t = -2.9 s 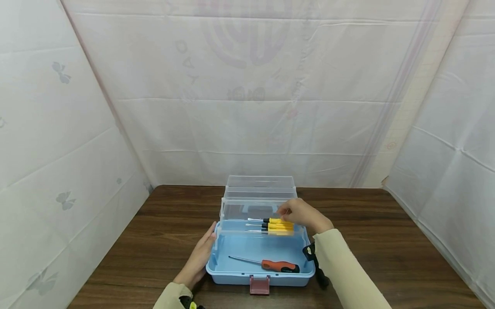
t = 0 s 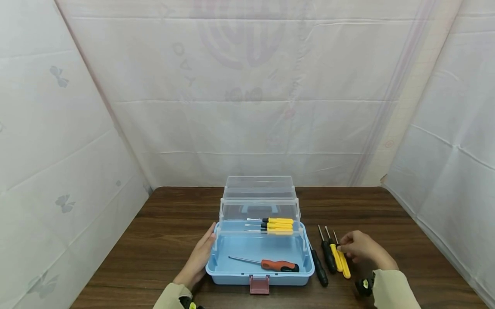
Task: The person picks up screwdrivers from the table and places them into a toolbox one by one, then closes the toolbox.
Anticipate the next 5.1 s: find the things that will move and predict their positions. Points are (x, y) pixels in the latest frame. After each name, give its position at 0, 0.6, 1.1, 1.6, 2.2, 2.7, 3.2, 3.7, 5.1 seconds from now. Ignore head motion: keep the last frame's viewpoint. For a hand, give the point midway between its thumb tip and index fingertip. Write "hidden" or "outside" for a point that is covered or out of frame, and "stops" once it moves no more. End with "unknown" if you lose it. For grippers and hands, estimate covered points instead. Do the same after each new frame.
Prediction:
yellow-handled screwdriver: (341, 255) (341, 255) (341, 254) (343, 254) (344, 253) (344, 253) (343, 249) (343, 246) (332, 227)
right hand: (335, 248) (336, 253) (336, 254) (338, 255) (338, 254) (338, 254) (338, 251) (338, 247) (327, 229)

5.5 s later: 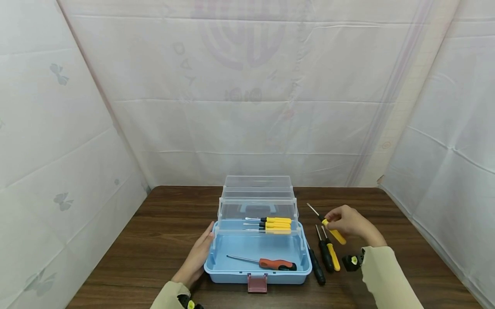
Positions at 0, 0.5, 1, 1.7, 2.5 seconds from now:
yellow-handled screwdriver: (326, 224) (320, 221) (313, 217) (303, 215) (289, 212)
right hand: (321, 227) (314, 223) (307, 220) (296, 215) (283, 213)

